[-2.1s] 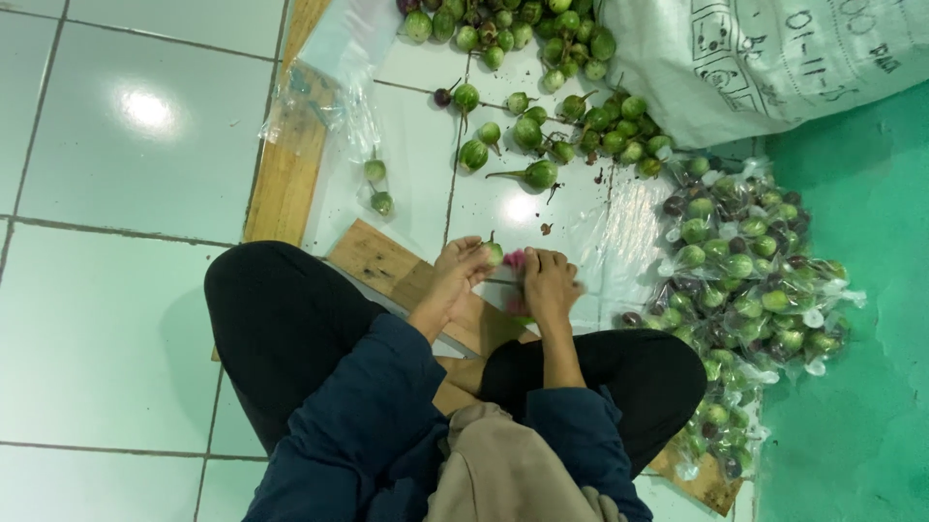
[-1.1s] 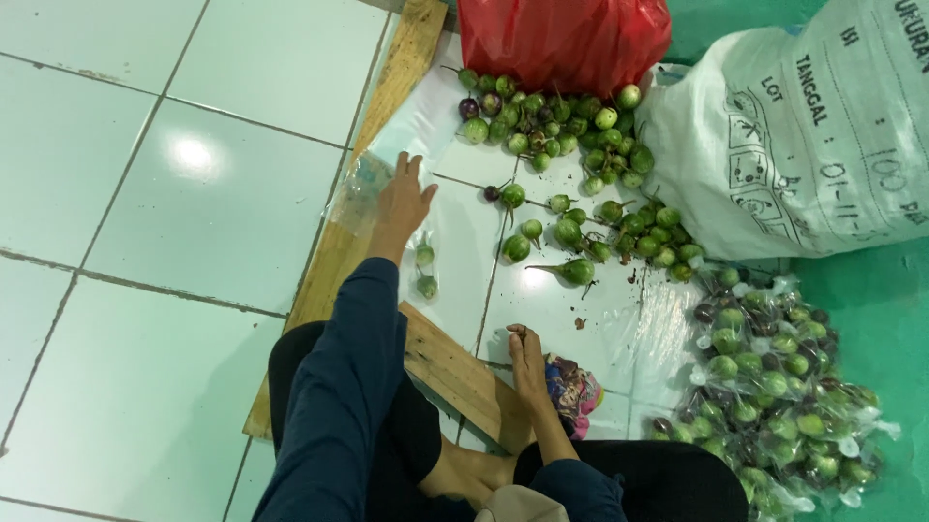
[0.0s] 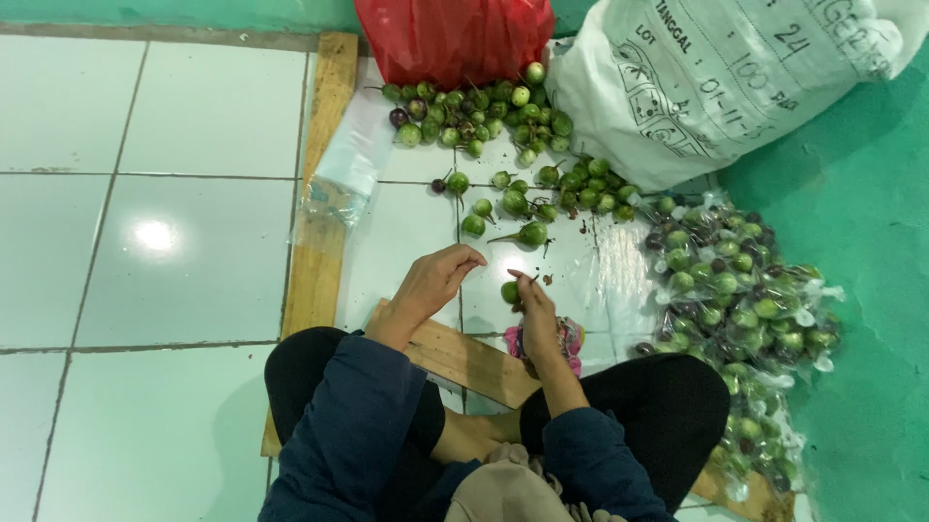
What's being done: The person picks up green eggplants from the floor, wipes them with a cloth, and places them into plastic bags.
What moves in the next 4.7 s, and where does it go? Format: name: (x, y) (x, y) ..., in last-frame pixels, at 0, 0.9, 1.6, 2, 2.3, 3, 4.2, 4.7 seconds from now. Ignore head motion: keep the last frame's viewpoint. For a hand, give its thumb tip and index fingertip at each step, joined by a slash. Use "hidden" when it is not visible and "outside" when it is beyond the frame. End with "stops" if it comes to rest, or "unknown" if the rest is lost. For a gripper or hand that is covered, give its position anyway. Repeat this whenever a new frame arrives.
small clear plastic bag of eggplants: hidden (486, 282) (480, 291) (489, 286) (479, 294) (478, 280) (449, 298) (457, 308)
round green eggplant: (511, 291) (519, 246) (489, 262) (510, 254) (491, 265) hidden hidden hidden
round green eggplant: (546, 213) (546, 213) (546, 213) (546, 213) (546, 213) (546, 213) (546, 216) (541, 253)
left hand: (475, 264)/(479, 265) (490, 283)/(493, 286) (489, 283)/(496, 288) (496, 290)/(496, 290) (495, 291)/(496, 290) (478, 277)/(480, 274) (483, 266)/(483, 268) (490, 287)/(492, 286)
right hand: (525, 278)/(512, 272) (546, 230)/(525, 233) (506, 249)/(498, 252) (535, 244)/(521, 244) (508, 253)/(499, 254) (598, 222)/(572, 226) (552, 221)/(544, 213) (549, 238)/(538, 222)

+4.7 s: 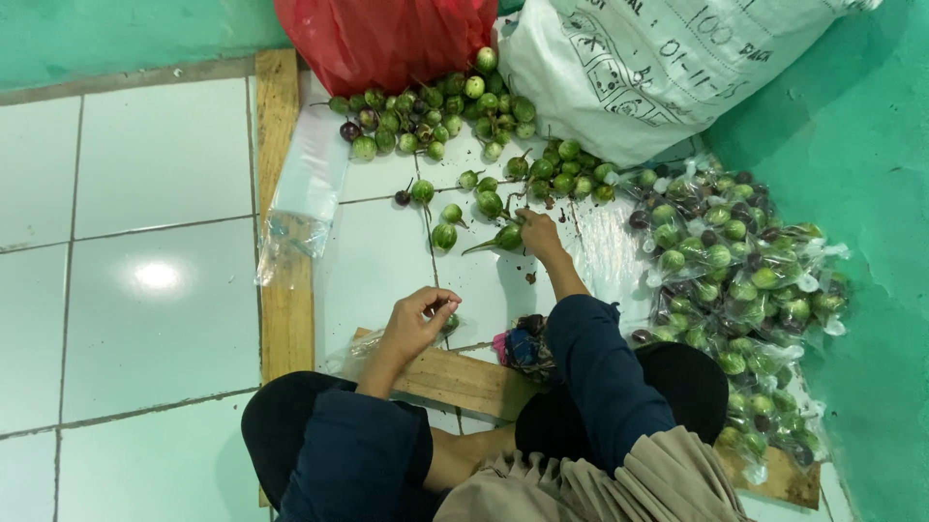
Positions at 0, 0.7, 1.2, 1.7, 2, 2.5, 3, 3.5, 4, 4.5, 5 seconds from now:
pink and blue patterned cloth: (524, 347) (524, 347) (526, 347) (487, 335) (513, 323) (504, 333) (502, 336) (481, 333) (518, 322) (521, 324) (525, 367)
small clear plastic bag of eggplants: (428, 328) (403, 339) stops
round green eggplant: (516, 251) (508, 339) (471, 331) (485, 335) (495, 337) (491, 341) (490, 344) (484, 347) (478, 350) stops
left hand: (456, 304)/(458, 302) (510, 348)/(510, 312) (475, 340)/(468, 328) (493, 360)/(491, 352) (498, 350)/(488, 325) (500, 353)/(493, 329) (500, 349)/(494, 324) (483, 340)/(471, 327) (491, 353)/(478, 339) (490, 363)/(483, 345) (491, 366)/(474, 326)
right hand: (526, 229)/(513, 214) (510, 329)/(511, 327) (533, 340)/(534, 330) (486, 331)/(492, 327) (510, 298)/(504, 303) (496, 318)/(495, 316) (496, 319)/(494, 319) (477, 354)/(486, 324) (516, 305)/(516, 308) (504, 317)/(517, 315) (479, 332)/(483, 354)

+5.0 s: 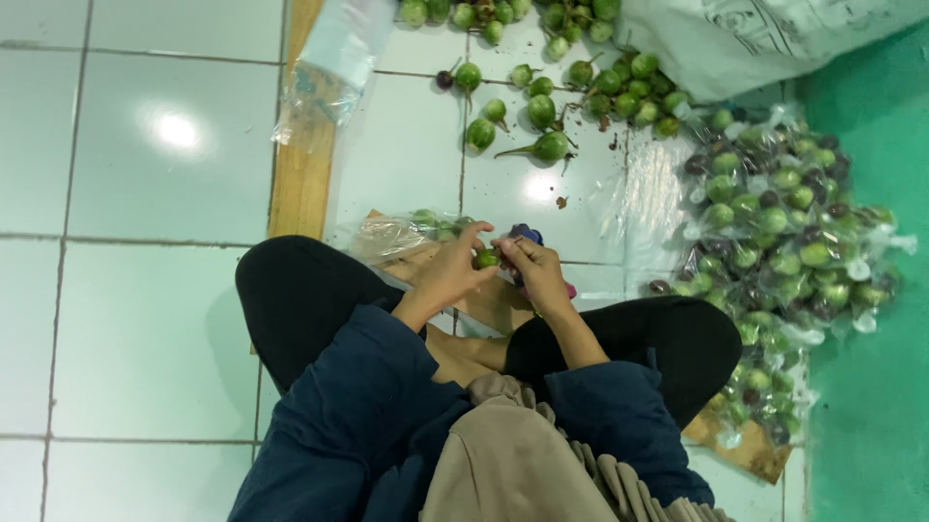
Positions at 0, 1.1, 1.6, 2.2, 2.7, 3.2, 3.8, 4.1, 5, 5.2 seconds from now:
small clear plastic bag of eggplants: (411, 233) (468, 224) (497, 233) (496, 212) (531, 234) (560, 258) (557, 271) (548, 280) (517, 323) (515, 317)
round green eggplant: (486, 258) (541, 225) (528, 220) hidden hidden hidden hidden hidden hidden hidden
left hand: (500, 273)/(492, 230) (474, 203)/(473, 199) (520, 191)/(521, 190) (500, 175)/(505, 172) (509, 305)/(510, 235) (512, 337)/(507, 282) (490, 327)/(499, 307) (511, 337)/(508, 330) (498, 341)/(494, 336) (498, 333)/(484, 329)
right hand: (497, 235)/(495, 259) (575, 208)/(560, 209) (532, 213)/(531, 205) (503, 217)/(510, 220) (586, 234)/(609, 224) (648, 234)/(649, 244) (628, 245)/(638, 247) (587, 267)/(590, 266) (508, 300)/(504, 296) (512, 314)/(513, 295)

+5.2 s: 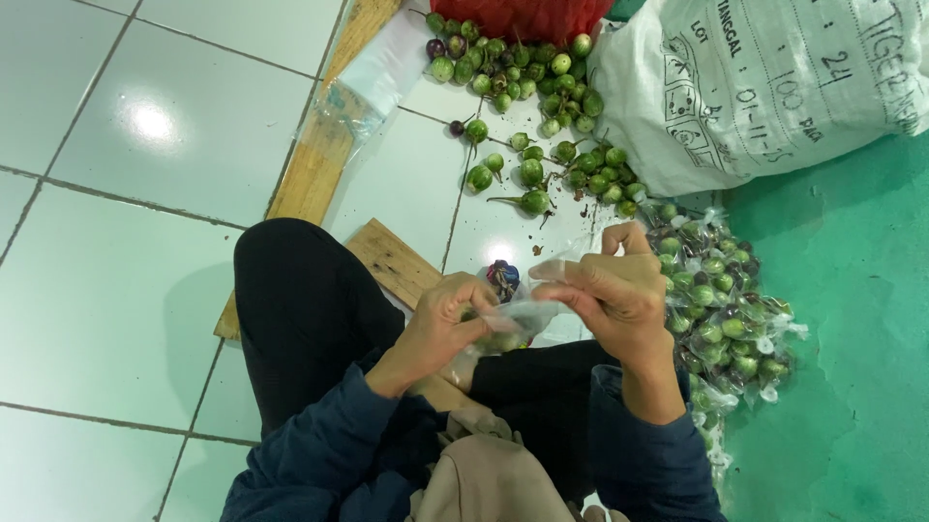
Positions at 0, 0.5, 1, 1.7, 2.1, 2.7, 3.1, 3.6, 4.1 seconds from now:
small clear plastic bag of eggplants: (515, 316) (521, 316) (526, 305) (531, 295) (528, 306) (515, 307) (521, 306) (557, 285) (619, 282)
left hand: (506, 322)/(489, 321) (523, 366)/(536, 303) (515, 342)/(516, 306) (520, 322)/(524, 278) (516, 317)/(516, 312) (520, 341)/(525, 271) (541, 341)/(541, 324) (568, 320)/(564, 314) (643, 296)/(632, 308)
right hand: (538, 289)/(540, 275) (521, 312)/(535, 291) (545, 251)/(576, 244) (557, 230)/(608, 252) (540, 229)/(594, 254) (530, 263)/(547, 262) (515, 305)/(526, 273) (569, 255)/(583, 240) (603, 240)/(614, 201)

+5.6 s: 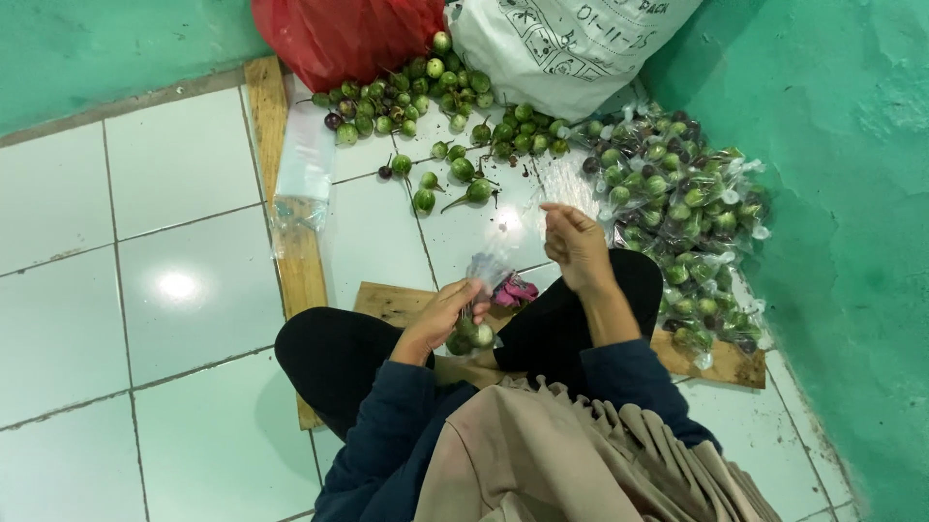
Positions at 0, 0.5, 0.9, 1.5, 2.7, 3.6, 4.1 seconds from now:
small clear plastic bag of eggplants: (478, 307) (486, 330) (477, 320) (472, 358) (484, 334) (481, 327) (499, 330)
left hand: (479, 280)/(490, 296) (505, 307)/(500, 329) (490, 300)/(486, 325) (496, 332)/(485, 349) (498, 315)/(492, 315) (490, 309)/(488, 306) (504, 311)/(502, 303)
right hand: (548, 214)/(544, 205) (505, 277)/(505, 273) (564, 248)/(566, 237) (501, 334)/(509, 350) (494, 309)/(486, 307) (498, 310)/(504, 281) (504, 308)/(503, 301)

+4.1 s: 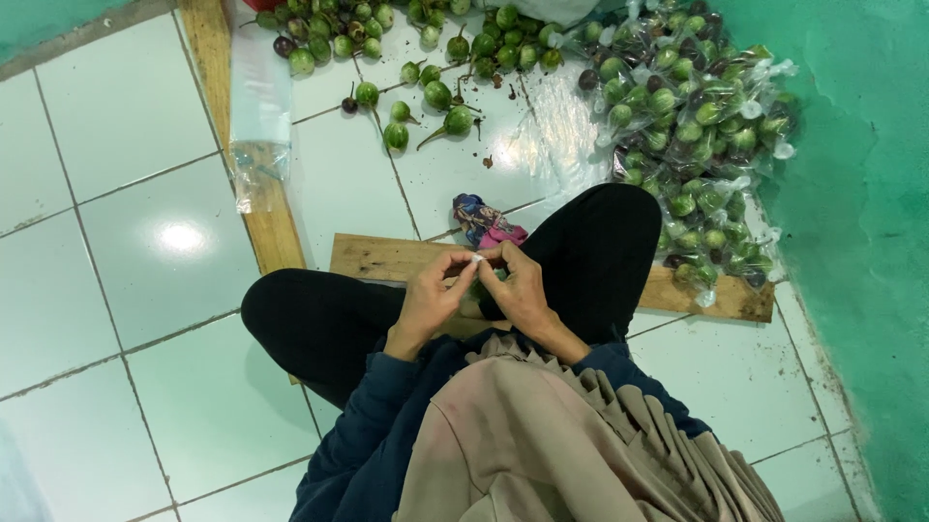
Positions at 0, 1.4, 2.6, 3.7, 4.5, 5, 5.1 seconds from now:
pink and blue patterned cloth: (486, 223) (486, 223) (453, 224) (473, 246) stops
small clear plastic bag of eggplants: (473, 287) (782, 176) hidden hidden hidden hidden hidden
left hand: (476, 267)/(475, 257) (698, 225)/(740, 183) (431, 225)/(428, 217) (370, 92)/(366, 82) (383, 53)/(360, 20) (374, 60)/(380, 32) (378, 59)/(383, 33)
right hand: (479, 263)/(477, 255) (793, 164)/(832, 139) (439, 225)/(438, 201) (433, 69)/(422, 46) (409, 44)/(408, 25) (397, 59)/(403, 52) (401, 76)/(400, 63)

